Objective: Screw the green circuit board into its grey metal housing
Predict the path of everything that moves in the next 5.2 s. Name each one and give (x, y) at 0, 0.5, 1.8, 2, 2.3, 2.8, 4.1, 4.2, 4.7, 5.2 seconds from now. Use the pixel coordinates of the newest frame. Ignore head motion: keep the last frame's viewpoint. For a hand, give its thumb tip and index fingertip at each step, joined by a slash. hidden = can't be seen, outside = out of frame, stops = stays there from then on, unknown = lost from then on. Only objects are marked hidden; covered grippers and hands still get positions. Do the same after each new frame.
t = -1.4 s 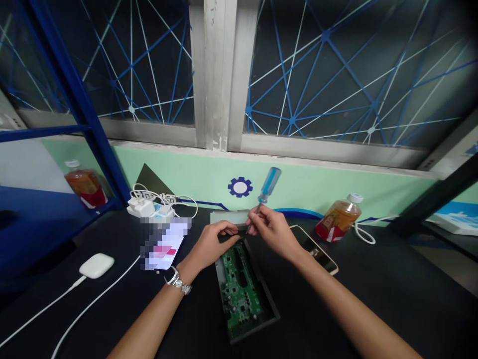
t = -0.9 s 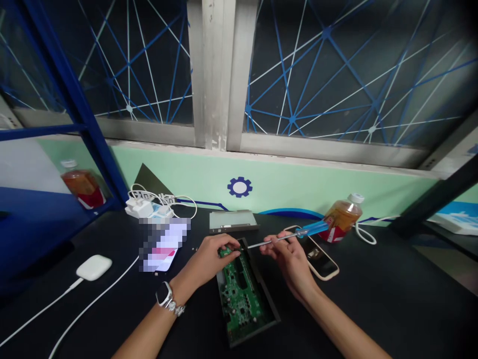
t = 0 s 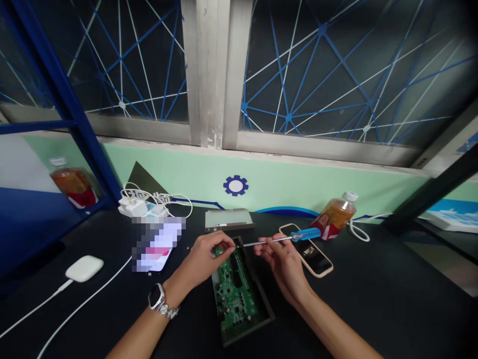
blue-handled screwdriver: (285, 238) (280, 241) (286, 238) (287, 237) (290, 231) (242, 198) (236, 207) stops
green circuit board: (235, 290) (235, 290) (235, 290) (235, 290) (235, 289) (245, 289) stops
grey metal housing: (240, 291) (240, 291) (240, 291) (240, 291) (239, 290) (250, 289) stops
left hand: (232, 248)/(234, 249) (237, 248)/(240, 252) (191, 247)/(193, 249) (195, 246)/(197, 247) (216, 242)/(220, 246) (232, 240)/(236, 242) (234, 240)/(240, 238) stops
right hand: (271, 240)/(275, 239) (269, 239)/(271, 241) (271, 240)/(274, 241) (271, 239)/(274, 241) (269, 236)/(274, 236) (234, 214)/(235, 218) (230, 225)/(229, 225) (229, 220)/(233, 219) (226, 205)/(244, 214) (231, 207)/(239, 214)

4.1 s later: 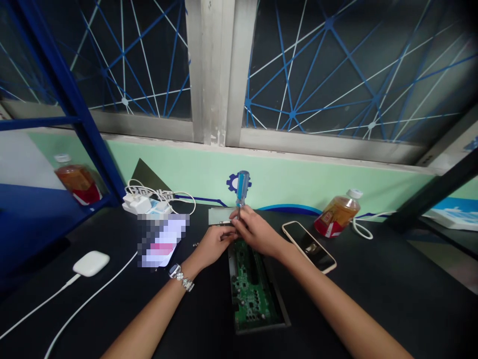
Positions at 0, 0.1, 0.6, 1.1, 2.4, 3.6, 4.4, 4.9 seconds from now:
right hand: (235, 222)/(234, 221) (235, 216)/(238, 215) (232, 201)/(249, 210) (237, 203)/(245, 211) (235, 216)/(237, 216) (236, 222)/(232, 223) (232, 223)/(230, 222) (237, 219)/(236, 219)

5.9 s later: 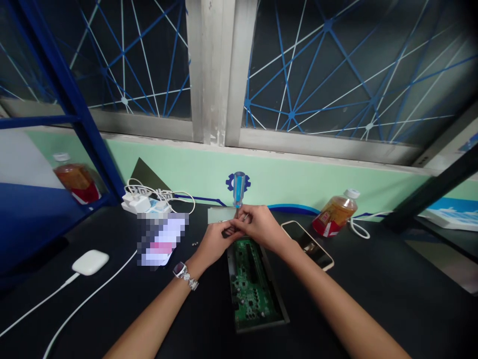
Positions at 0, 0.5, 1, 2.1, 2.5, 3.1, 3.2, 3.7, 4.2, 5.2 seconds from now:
blue-handled screwdriver: (238, 203) (281, 205) (288, 236) (292, 237) (306, 233) (303, 233) (302, 232) (302, 226) (279, 247) (275, 252)
left hand: (242, 233)/(241, 233) (234, 239)/(237, 232) (240, 250)/(241, 248) (241, 245)/(241, 247) (216, 236)/(219, 238) (202, 245)/(202, 238) (203, 244)/(202, 237) (199, 242)/(203, 240) (235, 243)/(241, 235) (235, 237)/(239, 236)
right hand: (234, 222)/(237, 224) (268, 213)/(268, 214) (273, 237)/(280, 236) (274, 239)/(280, 237) (286, 232)/(294, 232) (283, 234)/(289, 234) (282, 234)/(288, 234) (287, 227)/(289, 225) (277, 246)/(280, 250) (248, 266)/(253, 270)

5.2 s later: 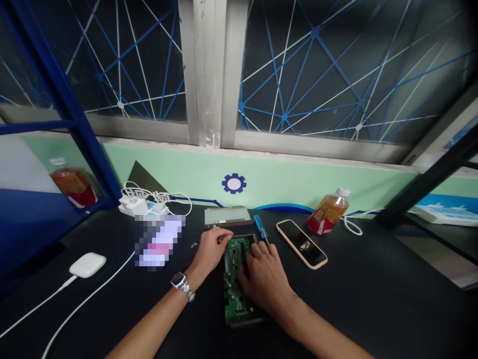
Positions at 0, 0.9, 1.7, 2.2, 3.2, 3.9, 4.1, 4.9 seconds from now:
green circuit board: (239, 280) (221, 276) (219, 278) (236, 251) (238, 254) (245, 248) stops
grey metal housing: (249, 281) (243, 283) (238, 284) (255, 271) stops
left hand: (230, 236)/(235, 236) (219, 220)/(226, 222) (217, 222)/(224, 226) (220, 224)/(233, 228) (221, 240)/(221, 247) (229, 236)/(237, 232) (230, 236)/(234, 230) (234, 244)/(225, 226)
right hand: (243, 264)/(248, 268) (227, 258)/(233, 271) (221, 258)/(227, 270) (239, 238)/(241, 250) (249, 248)/(249, 249) (255, 238)/(253, 241) (250, 243)/(248, 234) (250, 256)/(240, 236)

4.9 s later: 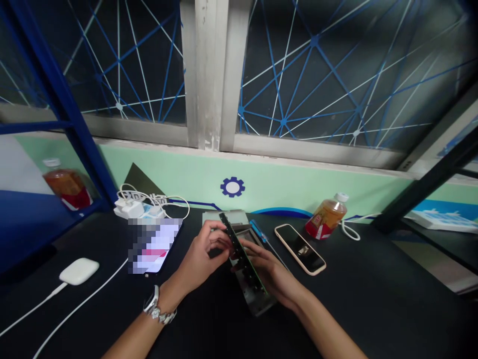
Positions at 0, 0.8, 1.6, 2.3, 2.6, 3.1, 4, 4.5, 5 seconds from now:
green circuit board: (241, 255) (247, 238) (241, 252) (244, 240) (243, 246) (237, 254) (238, 248) (238, 255) (237, 250)
left hand: (232, 247)/(224, 229) (223, 239)/(224, 231) (234, 244)/(235, 230) (224, 244)/(226, 232) (222, 239)/(224, 221) (230, 249)/(231, 227) (223, 240)/(225, 224) (231, 246)/(235, 230) (231, 248)/(235, 229)
right hand: (249, 260)/(239, 239) (275, 229)/(257, 254) (242, 259)/(244, 253) (268, 242)/(255, 237) (263, 244)/(255, 236) (246, 288)/(244, 237) (245, 262)/(245, 234) (241, 281)/(240, 234) (248, 270)/(242, 233)

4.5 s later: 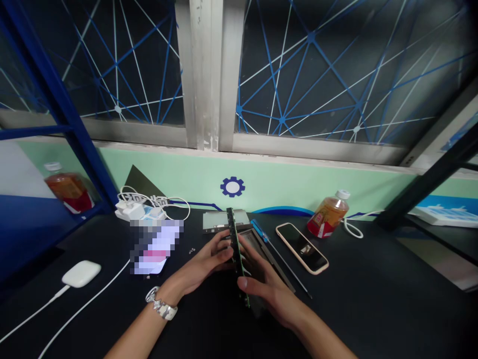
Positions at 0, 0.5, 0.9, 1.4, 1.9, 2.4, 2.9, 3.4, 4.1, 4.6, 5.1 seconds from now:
green circuit board: (238, 257) (237, 253) (238, 253) (240, 254) (238, 264) (239, 251) (232, 247) (237, 257) stops
left hand: (231, 249)/(235, 232) (231, 251)/(235, 231) (217, 242)/(227, 227) (230, 273)/(242, 254) (237, 282)/(232, 224) (220, 247)/(211, 210) (221, 248)/(223, 236) (223, 243)/(230, 241) unknown
right hand: (241, 285)/(240, 236) (247, 274)/(241, 235) (256, 256)/(247, 234) (255, 258)/(249, 231) (261, 249)/(256, 234) (250, 258)/(260, 268) (255, 253)/(250, 242) (254, 253)/(253, 231) (253, 258)/(250, 237) (252, 259)/(248, 237) (254, 255)/(252, 236)

